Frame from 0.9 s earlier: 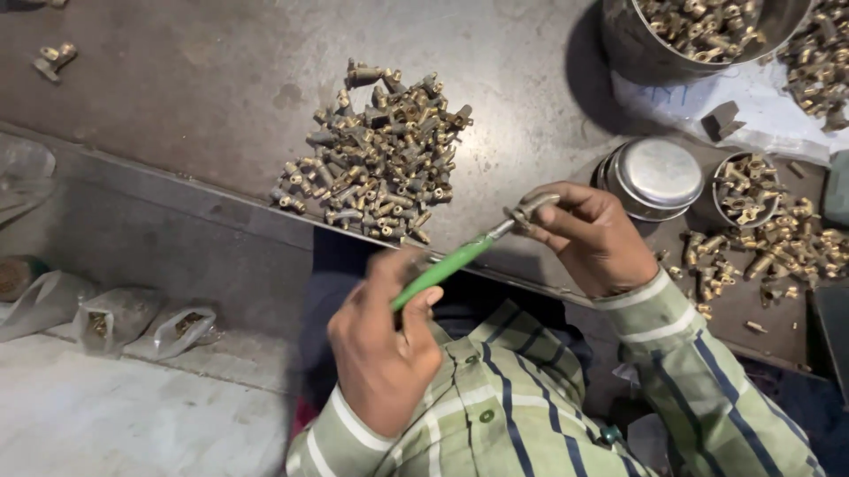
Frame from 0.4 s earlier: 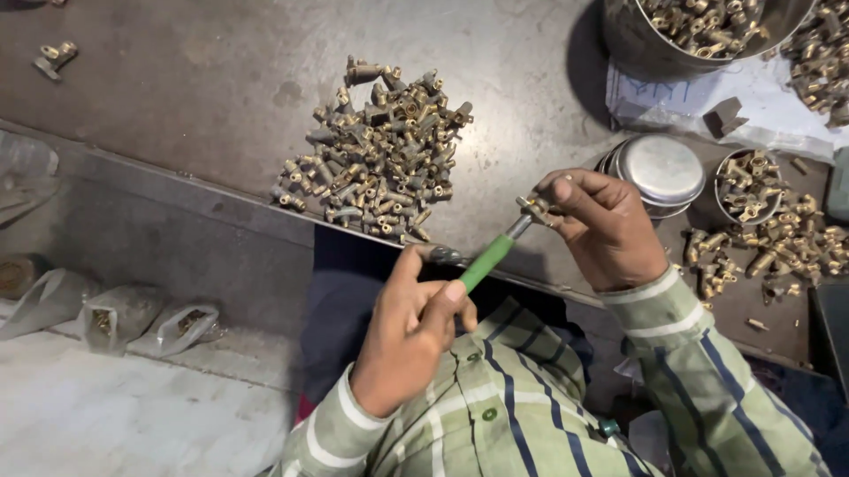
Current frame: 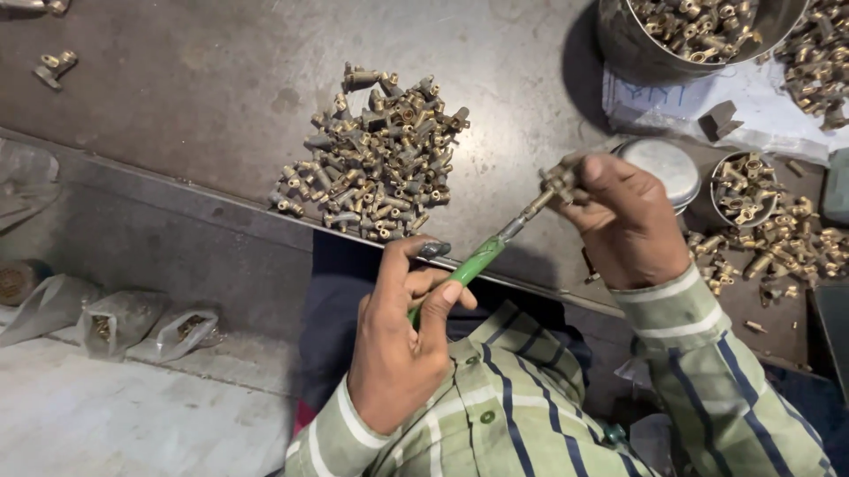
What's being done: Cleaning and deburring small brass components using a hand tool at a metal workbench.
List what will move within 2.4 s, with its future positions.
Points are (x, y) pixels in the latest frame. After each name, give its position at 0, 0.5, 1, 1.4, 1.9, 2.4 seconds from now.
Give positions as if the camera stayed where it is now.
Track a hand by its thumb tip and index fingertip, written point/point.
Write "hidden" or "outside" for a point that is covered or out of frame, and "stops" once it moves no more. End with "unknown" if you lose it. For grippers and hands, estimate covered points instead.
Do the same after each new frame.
green-handled hand tool: (470, 269) (455, 260) (471, 265) (465, 270) (480, 282) (460, 264)
small brass valve fitting: (562, 178) (531, 209) (549, 206) (537, 213) (548, 213) (528, 209)
left hand: (451, 283)/(437, 244) (425, 274)/(425, 246) (443, 276)/(430, 228) (439, 283)/(425, 238) (454, 285)/(439, 246) (456, 266)/(449, 234)
right hand: (590, 172)/(565, 170) (554, 208)/(536, 207) (591, 195)/(544, 192) (559, 207)/(542, 191) (568, 211)/(554, 188) (551, 205)/(535, 191)

